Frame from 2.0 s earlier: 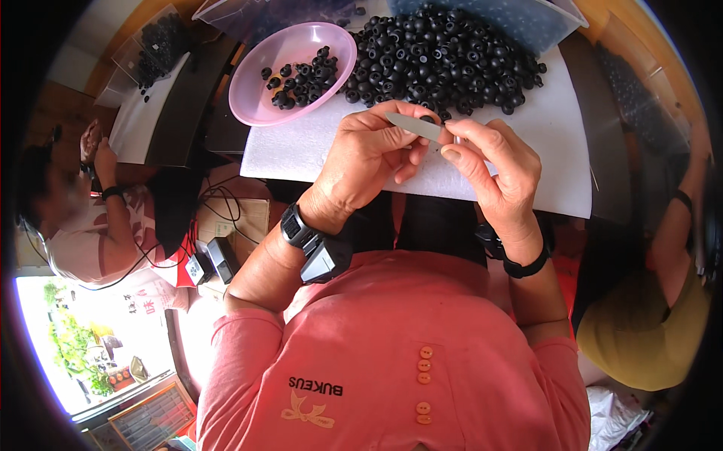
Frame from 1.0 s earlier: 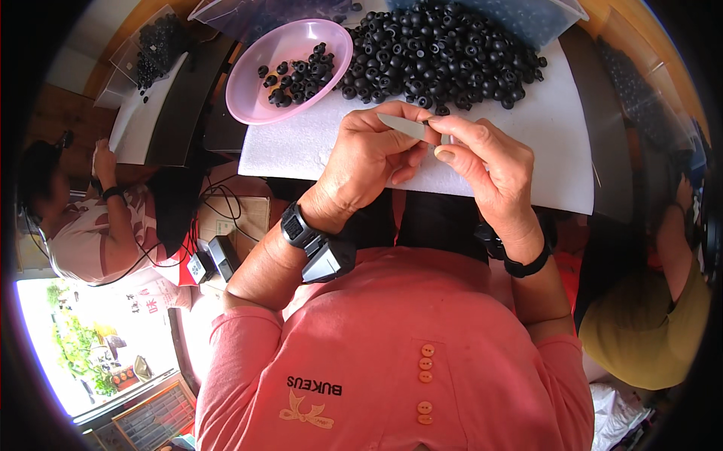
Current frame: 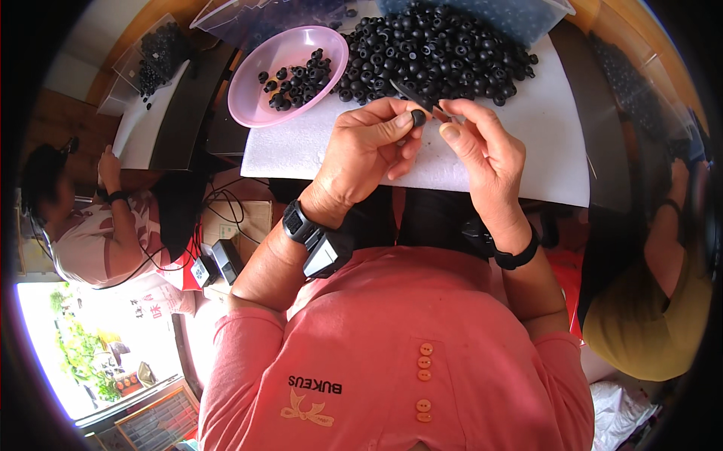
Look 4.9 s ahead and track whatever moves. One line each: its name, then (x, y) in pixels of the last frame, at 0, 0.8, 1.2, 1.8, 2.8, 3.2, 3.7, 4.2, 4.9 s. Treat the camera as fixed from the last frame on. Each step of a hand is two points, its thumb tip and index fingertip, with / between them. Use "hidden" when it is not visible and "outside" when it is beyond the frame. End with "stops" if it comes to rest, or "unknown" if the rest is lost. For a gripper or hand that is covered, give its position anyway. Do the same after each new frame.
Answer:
small metal knife: (416, 98) (481, 80) (481, 86) (433, 124) (413, 124) (412, 127) (412, 127) (409, 132) (451, 88)
small black plastic cap: (435, 109) (435, 109) (433, 113) (428, 120) (427, 121) (427, 122) (426, 123) (425, 127) (366, 97)
left hand: (406, 112)/(422, 113) (374, 103)/(384, 87) (426, 113)/(440, 104) (420, 131)/(430, 125) (411, 124)/(431, 116) (411, 124)/(427, 118) (410, 124)/(426, 121) (412, 130)/(424, 124) (350, 99)/(365, 86)
right hand: (446, 125)/(448, 105) (497, 116)/(494, 100) (497, 123)/(496, 105) (460, 142)/(468, 125) (440, 142)/(450, 124) (440, 144)/(449, 125) (439, 145)/(448, 127) (437, 146)/(443, 127) (476, 122)/(473, 104)

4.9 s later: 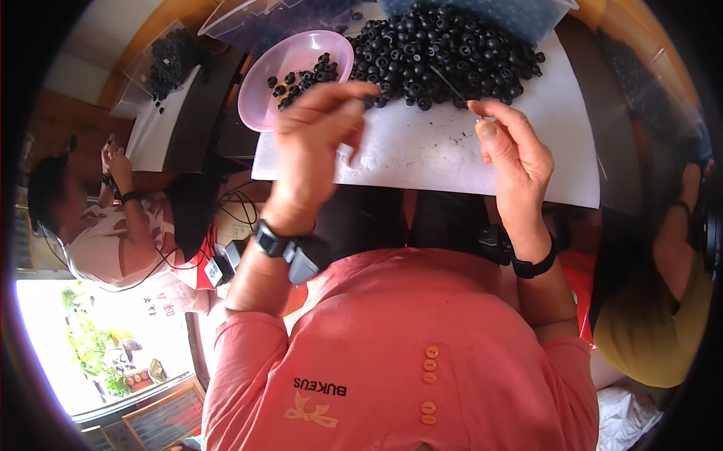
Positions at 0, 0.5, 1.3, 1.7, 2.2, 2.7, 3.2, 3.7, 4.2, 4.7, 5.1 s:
small metal knife: (454, 89) (475, 83) (465, 88) (457, 95) (444, 100) (423, 128) (420, 135) (416, 134) (418, 131) (415, 133) (463, 93)
small black plastic cap: (425, 104) (425, 104) (408, 117) (404, 127) (420, 120) (433, 124) (437, 126) (436, 128) (439, 127) (435, 132) (432, 130)
left hand: (353, 104)/(368, 90) (415, 112)/(407, 100) (414, 118)/(408, 108) (401, 135)/(400, 118) (416, 129)/(422, 115) (416, 123)/(434, 117) (420, 125)/(442, 119) (418, 128)/(438, 128) (421, 128)/(435, 129) (424, 131)/(440, 130) (422, 123)/(442, 124)
right hand: (479, 124)/(476, 105) (495, 117)/(488, 102) (486, 125)/(483, 109) (481, 127)/(479, 112) (470, 132)/(469, 117) (453, 146)/(458, 128) (448, 149)/(458, 130) (445, 149)/(453, 132) (449, 146)/(456, 129) (447, 149)/(448, 130) (482, 122)/(482, 107)

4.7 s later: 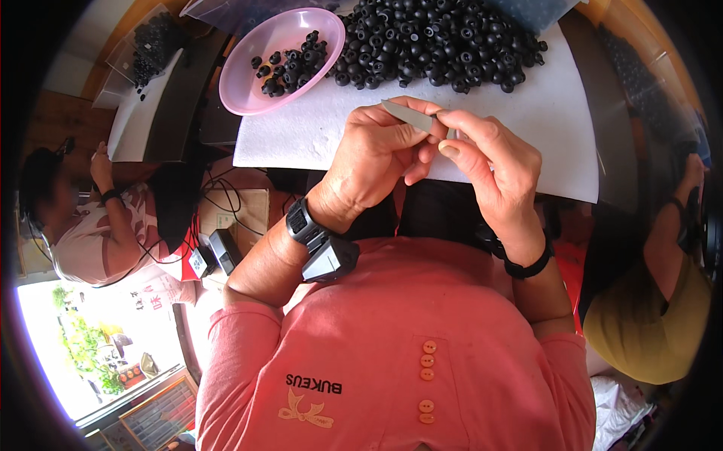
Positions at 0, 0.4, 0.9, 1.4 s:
small metal knife: (415, 117) (468, 77) (462, 70) (488, 73)
small black plastic cap: (434, 117) (432, 114) (392, 91) hidden
left hand: (423, 116)/(440, 115) (422, 107)/(442, 109) (376, 90)/(388, 81) (409, 85)/(418, 64)
right hand: (448, 136)/(450, 115) (487, 110)/(487, 94) (490, 115)/(490, 97) (506, 111)/(502, 95)

